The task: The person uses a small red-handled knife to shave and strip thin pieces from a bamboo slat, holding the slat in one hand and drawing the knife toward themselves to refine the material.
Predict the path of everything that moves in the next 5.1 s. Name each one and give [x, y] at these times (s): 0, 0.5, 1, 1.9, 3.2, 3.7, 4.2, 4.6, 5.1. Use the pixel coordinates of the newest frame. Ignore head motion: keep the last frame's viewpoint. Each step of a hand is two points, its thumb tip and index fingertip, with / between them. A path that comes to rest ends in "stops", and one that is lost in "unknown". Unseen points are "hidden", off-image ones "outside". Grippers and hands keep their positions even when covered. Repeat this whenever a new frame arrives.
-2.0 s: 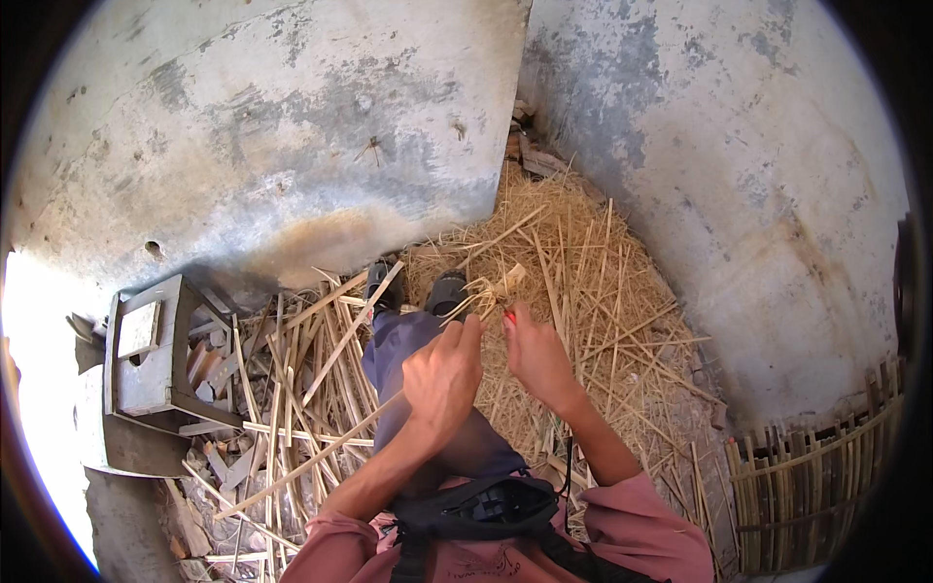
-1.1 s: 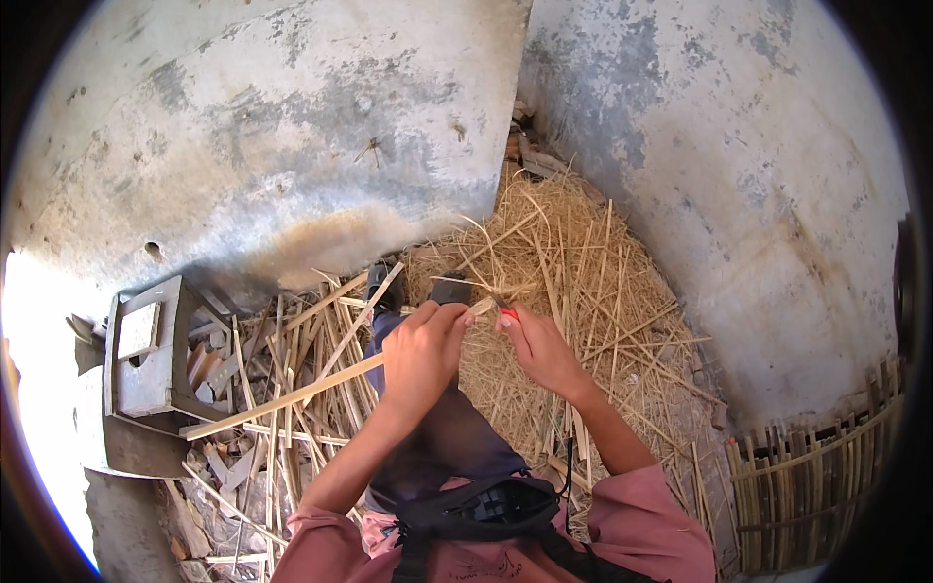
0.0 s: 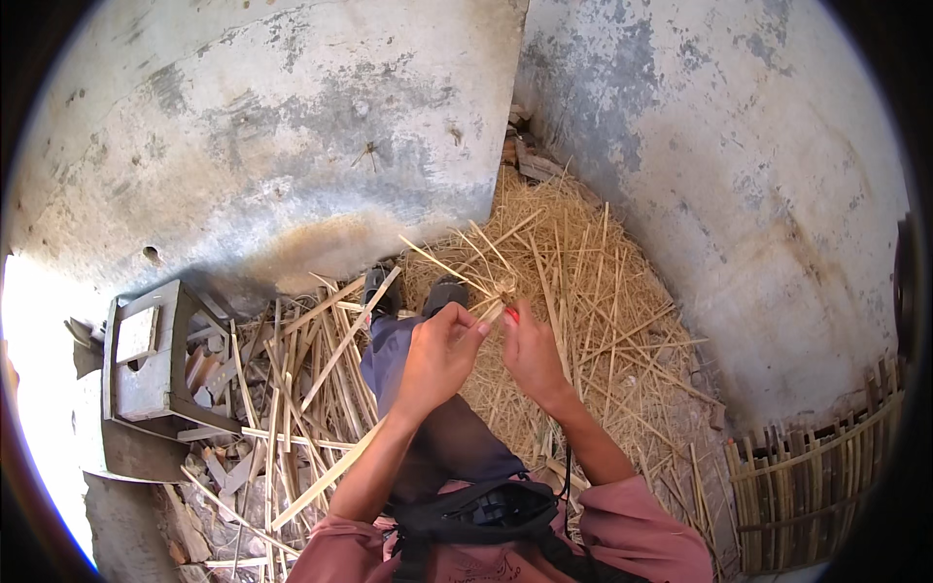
red-handled utility knife: [512, 313] [523, 322] [506, 321] [500, 324] [524, 313] [521, 318] [549, 327] [543, 321] [552, 320]
bamboo slat with frayed end: [394, 412] [388, 404] [417, 396] [384, 406] [377, 392] [362, 383] [406, 388] [385, 378] [384, 370]
left hand: [485, 327]/[470, 333] [468, 326]/[459, 326] [475, 326]/[469, 329] [467, 335]/[458, 340] [468, 343]/[464, 349] [471, 363]/[462, 356] [474, 337]/[469, 352] [471, 342]/[468, 340] [474, 343]/[467, 332]
right hand: [501, 319]/[505, 315] [516, 328]/[508, 332] [496, 326]/[501, 323] [495, 329]/[494, 328] [496, 343]/[495, 304] [505, 366]/[494, 339] [497, 330]/[505, 307] [500, 333]/[500, 310] [508, 327]/[503, 304]

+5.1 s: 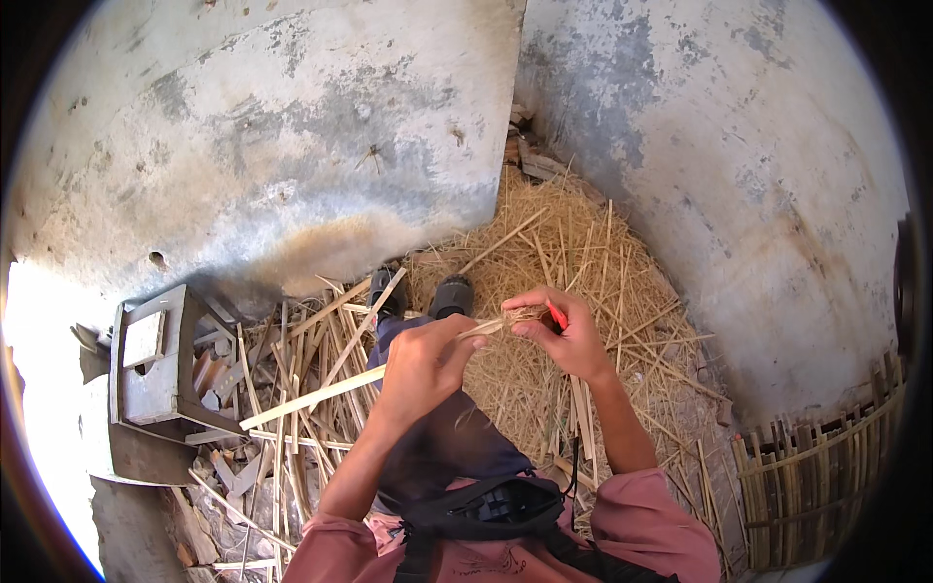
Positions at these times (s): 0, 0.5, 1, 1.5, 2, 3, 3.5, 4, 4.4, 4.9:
red-handled utility knife: [557, 316] [516, 324] [510, 326] [515, 316] [511, 325] [556, 319] [527, 311] [549, 315] [570, 315] [542, 318]
bamboo slat with frayed end: [391, 369] [387, 400] [420, 405] [430, 397] [431, 396] [427, 376] [420, 384] [396, 383] [367, 362] [368, 362]
left hand: [479, 341]/[473, 329] [476, 332]/[463, 328] [482, 334]/[479, 336] [480, 332]/[490, 341] [479, 330]/[487, 337] [463, 321]/[469, 338] [473, 331]/[476, 349] [471, 330]/[466, 337] [472, 347]/[465, 335] [474, 342]/[466, 330]
right hand: [513, 325]/[508, 302] [517, 332]/[516, 323] [504, 335]/[509, 316] [510, 325]/[510, 313] [505, 333]/[504, 314] [527, 327]/[523, 311] [496, 326]/[486, 291] [503, 329]/[504, 295] [516, 341]/[512, 291] [498, 350]/[502, 317]

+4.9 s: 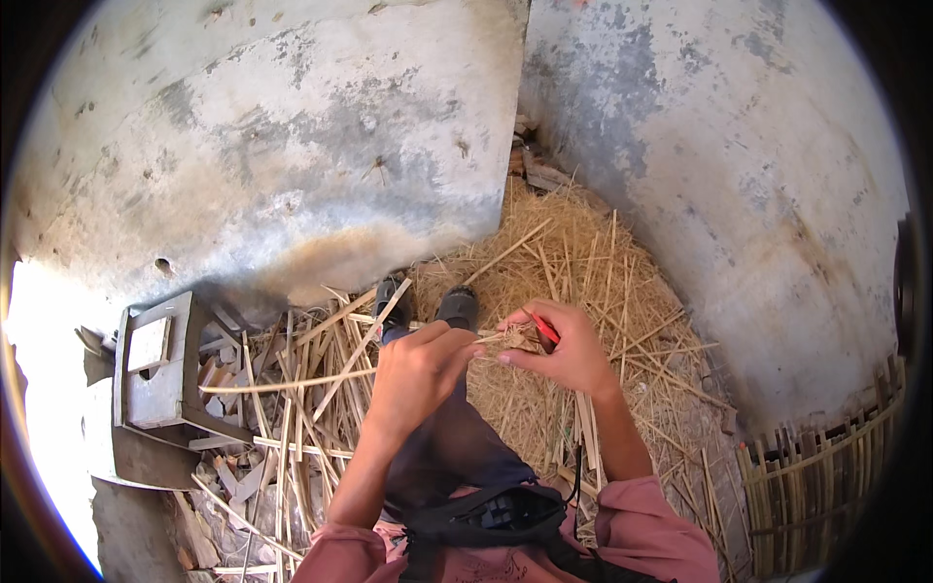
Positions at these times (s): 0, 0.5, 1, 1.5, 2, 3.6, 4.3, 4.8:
red-handled utility knife: [545, 329] [560, 335] [557, 326] [560, 332] [580, 326] [551, 341] [557, 358] [552, 362]
bamboo slat with frayed end: [373, 372] [379, 377] [369, 362] [373, 384] [384, 390] [399, 380] [394, 323] [401, 321]
left hand: [478, 353]/[471, 341] [479, 348]/[472, 339] [480, 361]/[481, 348] [469, 343]/[462, 339] [472, 340]/[465, 337] [498, 350]/[482, 329] [500, 361]/[456, 345] [511, 362]/[463, 334]
right hand: [502, 361]/[506, 328] [510, 348]/[510, 318] [524, 342]/[515, 334] [530, 335]/[522, 321] [538, 329]/[531, 314] [510, 341]/[502, 307] [529, 354]/[505, 321] [512, 366]/[505, 344]

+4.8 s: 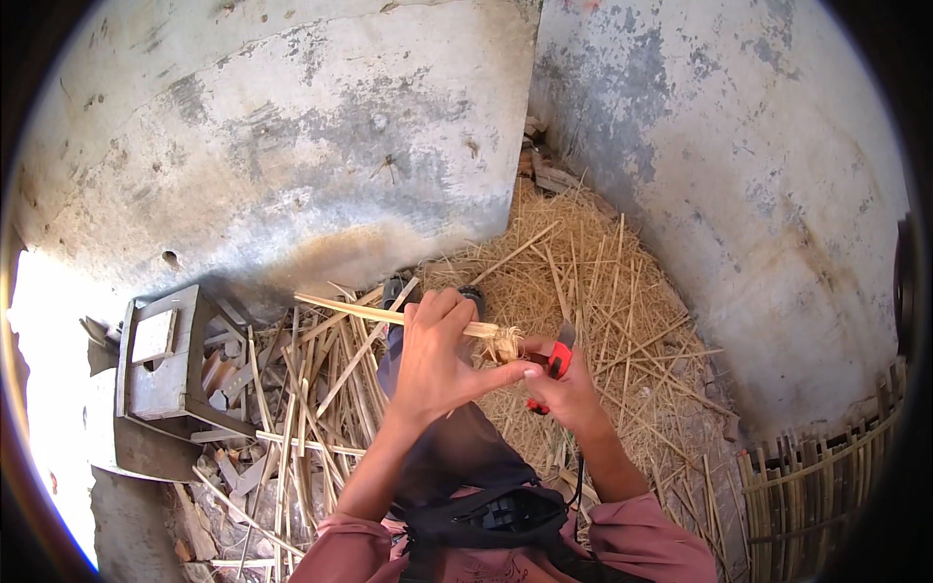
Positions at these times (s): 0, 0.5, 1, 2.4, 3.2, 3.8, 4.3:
red-handled utility knife: [557, 363] [595, 339] [556, 358] [557, 344] [521, 342] [518, 351] [525, 339]
bamboo slat with frayed end: [408, 319] [400, 329] [405, 344] [397, 404] [438, 391] [438, 397] [441, 410]
left hand: [516, 362]/[469, 334] [499, 354]/[470, 338] [499, 358]/[472, 329] [476, 330]/[472, 315] [477, 322]/[479, 325] [479, 331]/[487, 342] [487, 339]/[496, 342]
right hand: [517, 367]/[510, 345] [580, 329]/[576, 303] [545, 371]/[547, 343] [549, 352]/[557, 325] [520, 351]/[518, 330] [513, 358]/[520, 338] [522, 346]/[524, 337]

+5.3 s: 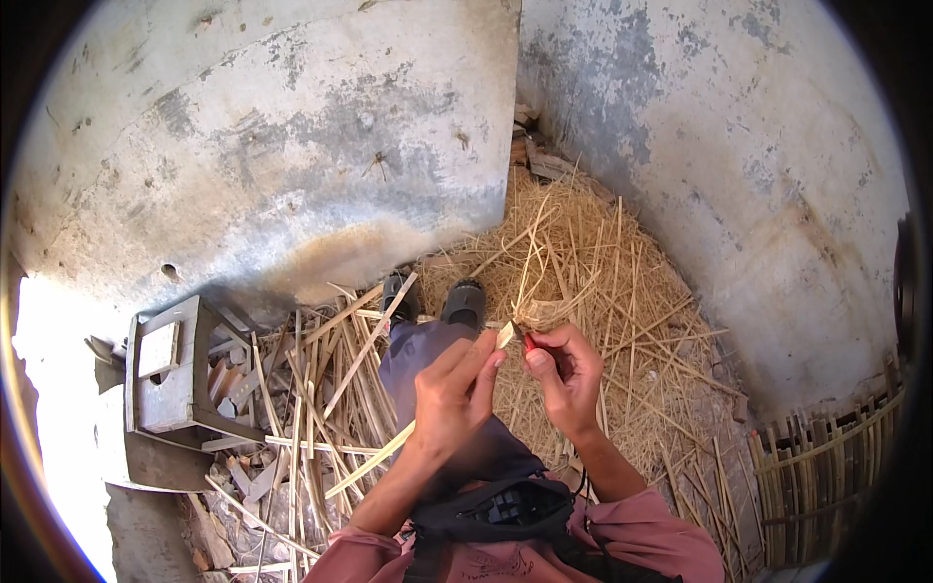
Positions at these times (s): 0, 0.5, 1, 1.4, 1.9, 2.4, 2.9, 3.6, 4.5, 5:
red-handled utility knife: [529, 344] [529, 344] [528, 332] [527, 331] [524, 333] [523, 329] [522, 332] [530, 339] [552, 326] [565, 304]
bamboo slat with frayed end: [427, 415] [427, 416] [444, 395] [446, 397] [435, 409] [419, 409] [409, 406] [403, 421] [405, 409] [412, 393]
left hand: [496, 354]/[495, 332] [499, 358]/[496, 335] [482, 332]/[491, 324] [487, 337]/[500, 334] [498, 347]/[497, 333] [493, 345]/[491, 331] [490, 344]/[485, 330] [501, 361]/[497, 345] [485, 335]/[480, 335] [496, 355]/[489, 331]
right hand: [527, 353]/[530, 344] [527, 350]/[531, 338] [531, 341]/[528, 332] [527, 343]/[525, 332] [524, 344]/[525, 334] [523, 336]/[521, 330] [524, 336]/[516, 338] [534, 348]/[521, 335] [513, 345]/[524, 307] [537, 342]/[524, 318]

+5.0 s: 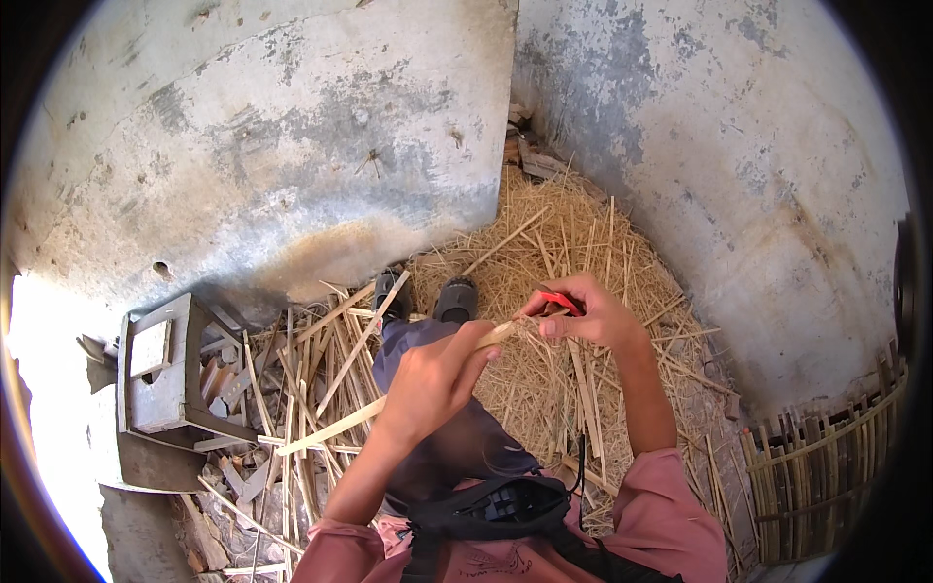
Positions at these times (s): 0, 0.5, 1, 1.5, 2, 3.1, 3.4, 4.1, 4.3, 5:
red-handled utility knife: [560, 302] [565, 305] [566, 302] [519, 344] [514, 335] [514, 326] [514, 322] [517, 328] [517, 327] [526, 333]
bamboo slat with frayed end: [408, 391] [430, 396] [440, 392] [443, 389] [441, 395] [428, 406] [428, 403] [418, 412] [416, 412] [399, 410]
left hand: [492, 352]/[485, 329] [494, 358]/[501, 357] [483, 344]/[494, 349] [486, 332]/[490, 336] [489, 338]/[489, 349] [489, 343]/[475, 350] [488, 341]/[474, 347] [491, 352]/[478, 355] [491, 353]/[476, 357] [488, 340]/[479, 348]
right hand: [533, 339]/[519, 315] [530, 354]/[518, 318] [524, 330]/[520, 284] [520, 347]/[503, 351] [511, 342]/[502, 341] [505, 332]/[520, 337] [504, 328]/[518, 332] [513, 331]/[521, 338] [514, 332]/[518, 342] [520, 340]/[525, 337]

